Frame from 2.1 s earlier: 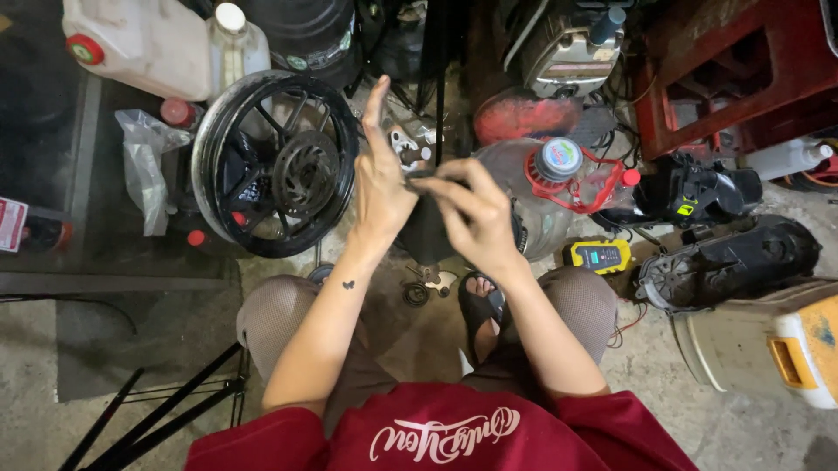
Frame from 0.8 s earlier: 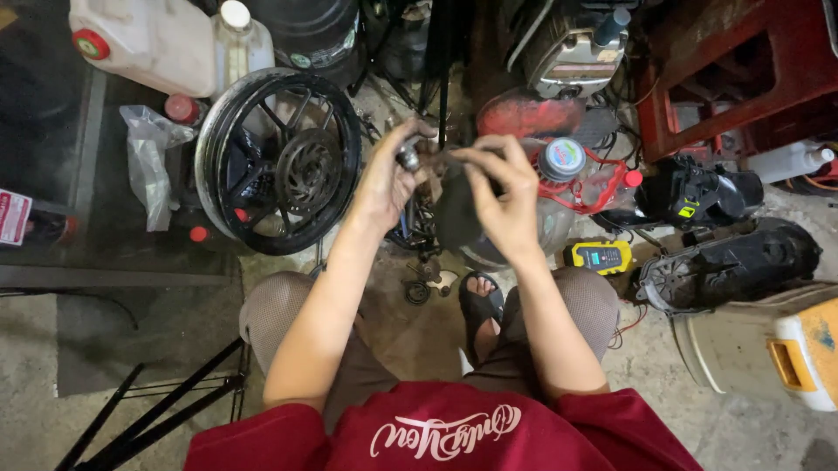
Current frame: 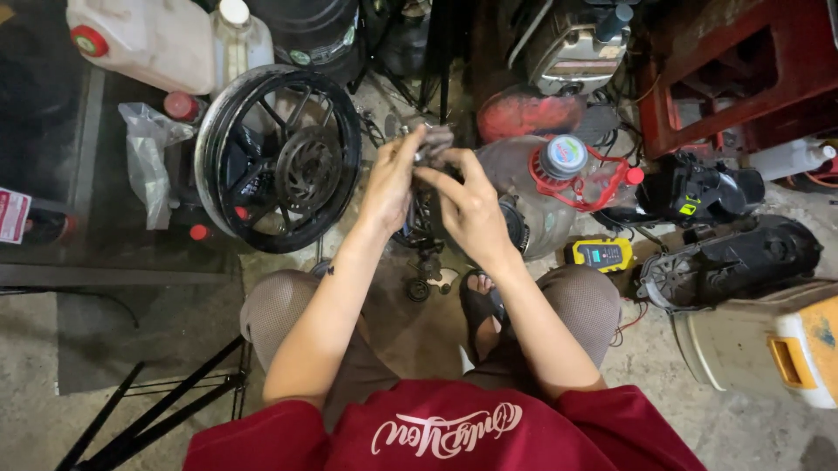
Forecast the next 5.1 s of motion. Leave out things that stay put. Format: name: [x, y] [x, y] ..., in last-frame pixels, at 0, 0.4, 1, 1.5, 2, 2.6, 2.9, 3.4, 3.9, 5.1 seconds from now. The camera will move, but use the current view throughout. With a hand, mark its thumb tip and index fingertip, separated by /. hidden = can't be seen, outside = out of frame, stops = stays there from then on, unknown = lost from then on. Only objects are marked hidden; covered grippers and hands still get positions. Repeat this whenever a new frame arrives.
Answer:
dark gray sandpaper sheet: [439, 209] [434, 212] [444, 198] [419, 205] [438, 205] [437, 224] [473, 199] [454, 211] [460, 210] [586, 152]
flanged metal bushing: [418, 152] [420, 168] [427, 157] [407, 151] [424, 155] [414, 150] [426, 160] [434, 183] [429, 185] [453, 212]
left hand: [431, 115]/[428, 130] [428, 134]/[430, 157] [415, 133]/[435, 143] [393, 136]/[439, 131] [418, 125]/[441, 133] [400, 134]/[438, 130] [413, 135]/[446, 153] [431, 151]/[436, 182] [429, 162]/[438, 192] [456, 189]/[452, 228]
right hand: [445, 179]/[416, 170] [469, 162]/[441, 159] [460, 163]/[442, 152] [428, 187]/[416, 165] [447, 169]/[440, 149] [430, 182]/[424, 183] [490, 152]/[483, 140] [469, 172]/[446, 169] [473, 179]/[440, 174] [660, 129]/[657, 119]

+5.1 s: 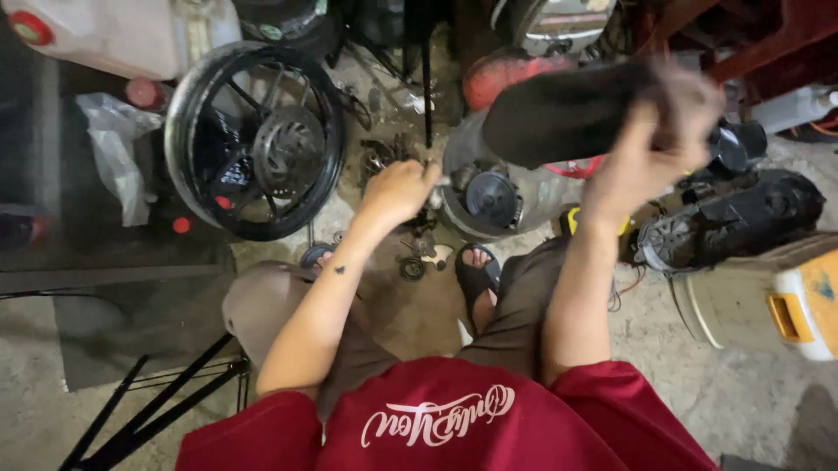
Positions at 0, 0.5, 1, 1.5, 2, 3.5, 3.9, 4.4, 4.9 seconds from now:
dark gray sandpaper sheet: [570, 115] [643, 121] [653, 121] [644, 118] [626, 119] [406, 191] [423, 199] [402, 188] [435, 215]
coiled metal spring: [411, 268] [411, 268] [411, 268] [411, 268] hidden [397, 137] [397, 152] [391, 154] [416, 147]
left hand: [438, 163]/[436, 205] [489, 198]/[495, 192] [496, 195]/[492, 193] [422, 263]/[414, 261] [419, 273]/[415, 246] [380, 115]/[393, 113] [394, 123]/[403, 138] [388, 124]/[395, 160] [413, 131]/[420, 154]
right hand: [650, 85]/[646, 73] [741, 100]/[774, 80] [750, 99]/[781, 77] [734, 98]/[765, 75] [710, 82]/[727, 71] [431, 154]/[404, 133] [430, 155]/[413, 147] [419, 173]/[397, 156] [426, 162]/[414, 174]

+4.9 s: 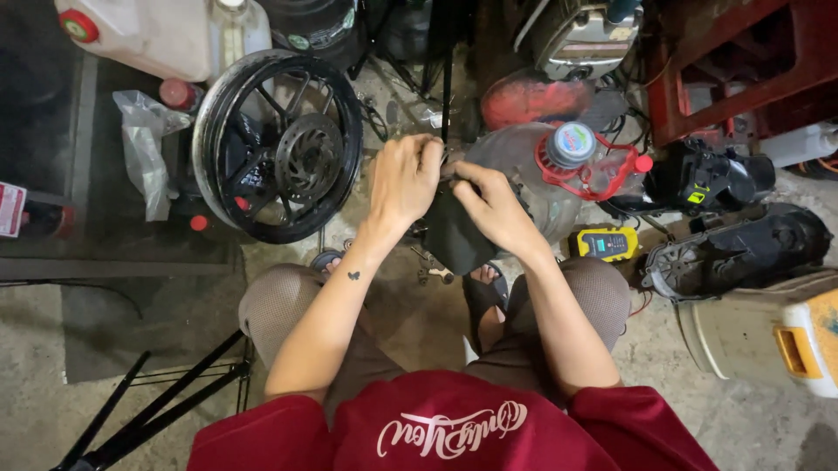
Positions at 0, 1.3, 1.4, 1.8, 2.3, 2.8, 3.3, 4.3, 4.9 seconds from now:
dark gray sandpaper sheet: [457, 229] [465, 187] [479, 185] [470, 207] [459, 220] [447, 217] [423, 218] [455, 224] [455, 209]
coiled metal spring: [441, 162] [422, 216] [429, 207] [425, 142] [444, 151] [440, 154] [422, 156] [439, 162] [435, 154]
left hand: [440, 147]/[444, 169] [464, 160]/[460, 188] [456, 156]/[457, 184] [406, 132]/[420, 120] [431, 146]/[458, 134] [427, 132]/[453, 135] [414, 142]/[421, 135] [435, 147]/[454, 149] [424, 144]/[453, 136]
right hand: [452, 178]/[439, 189] [463, 199]/[458, 186] [491, 158]/[515, 150] [486, 156]/[478, 134] [439, 192]/[436, 168] [435, 200]/[433, 187] [425, 196]/[421, 171] [434, 195]/[432, 181] [432, 191]/[433, 169]

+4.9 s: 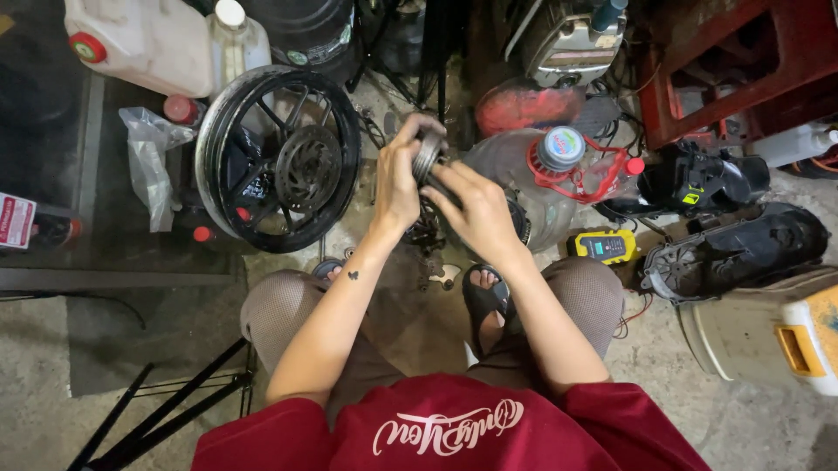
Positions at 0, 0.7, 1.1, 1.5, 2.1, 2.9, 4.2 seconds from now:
dark gray sandpaper sheet: [448, 209] [440, 232] [459, 221] [444, 209] [438, 218] [445, 215] [457, 210]
coiled metal spring: [427, 156] [431, 161] [417, 155] [428, 162] [431, 159] [434, 168] [437, 174]
left hand: [416, 146]/[444, 138] [417, 149]/[445, 139] [407, 148]/[437, 138] [419, 147]/[449, 148] [419, 146]/[453, 151] [424, 151]/[453, 160] [428, 169]/[451, 160]
right hand: [425, 192]/[426, 171] [444, 183]/[430, 183] [503, 152]/[494, 150] [443, 175]/[443, 154] [433, 181]/[432, 164] [445, 172]/[447, 164] [451, 172]/[452, 162]

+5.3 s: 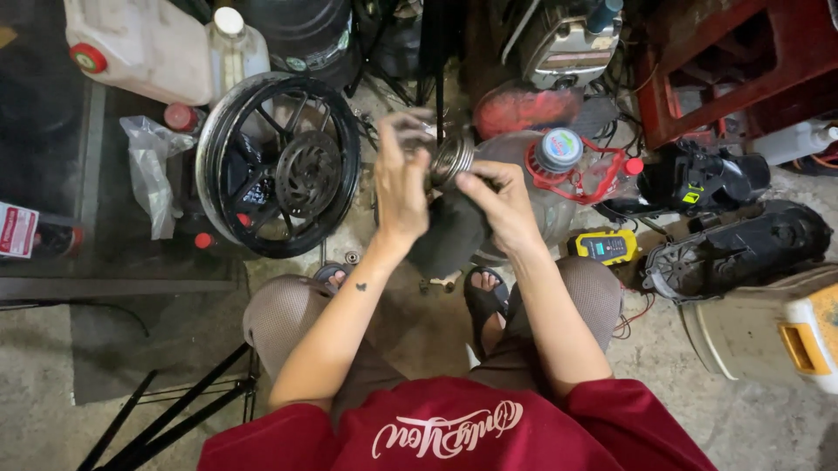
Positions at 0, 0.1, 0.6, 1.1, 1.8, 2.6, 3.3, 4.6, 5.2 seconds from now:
dark gray sandpaper sheet: [449, 233] [462, 216] [453, 216] [429, 218] [426, 219] [570, 160] [613, 172] [587, 177] [565, 178]
coiled metal spring: [450, 160] [454, 160] [409, 177] [409, 173] [410, 171] [440, 182] hidden hidden hidden
toothed sector gear with shaft: [446, 279] [446, 279] [446, 279] [446, 279] [446, 279] [446, 279] [446, 279] [446, 279] [439, 261]
left hand: [423, 148]/[422, 123] [418, 134]/[424, 131] [400, 126]/[413, 144] [393, 131]/[416, 158] [388, 139]/[408, 156] [442, 161]/[439, 163] [495, 235]/[497, 234] [454, 279]/[448, 279] [450, 259]/[442, 262]
right hand: [452, 173]/[446, 167] [438, 186]/[438, 175] [453, 178]/[467, 151] [418, 189]/[420, 176] [421, 185]/[422, 177] [642, 131]/[636, 130] [708, 143]/[695, 141] [673, 124]/[661, 132] [638, 123]/[635, 131]

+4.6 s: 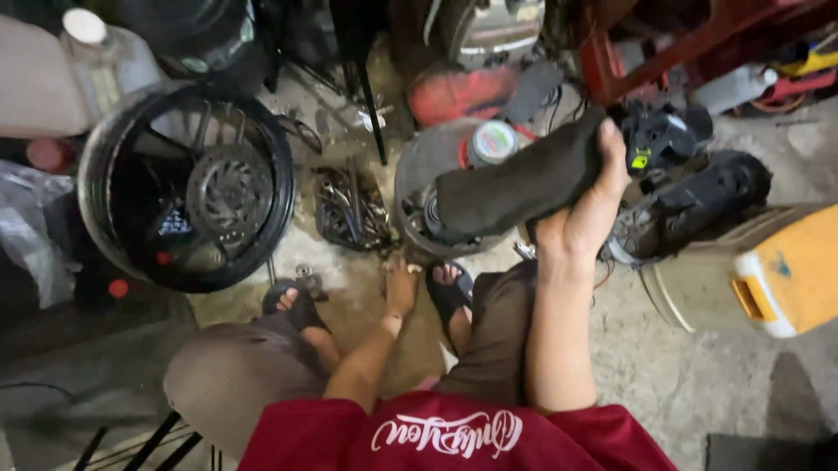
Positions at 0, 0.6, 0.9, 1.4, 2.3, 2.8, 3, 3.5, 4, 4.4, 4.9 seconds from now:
dark gray sandpaper sheet: [521, 181] [499, 183] [496, 179] [385, 230] [325, 264] [333, 260] [322, 250] [313, 233] [355, 240] [340, 216] [373, 212]
toothed sector gear with shaft: [412, 267] [394, 261] [381, 257] [317, 189] [328, 175] [308, 193] [292, 196] [278, 185] [299, 186] [299, 195] [297, 201]
left hand: [417, 273]/[411, 272] [409, 255]/[401, 258] [386, 251]/[380, 248] [276, 127]/[312, 137] [271, 154]/[312, 152] [246, 155]/[298, 151] [231, 162]/[285, 149] [271, 168]/[271, 155] [271, 144]/[290, 142] [273, 147]/[296, 149] [267, 149]/[290, 156]
right hand: [604, 115]/[594, 123] [568, 116]/[567, 125] [559, 114]/[556, 124] [419, 135]/[420, 128] [307, 206]/[303, 201] [317, 200]/[313, 195] [306, 230]/[300, 227] [300, 224]/[292, 212] [356, 165]/[360, 162] [318, 205]/[308, 195] [348, 170]/[341, 161]

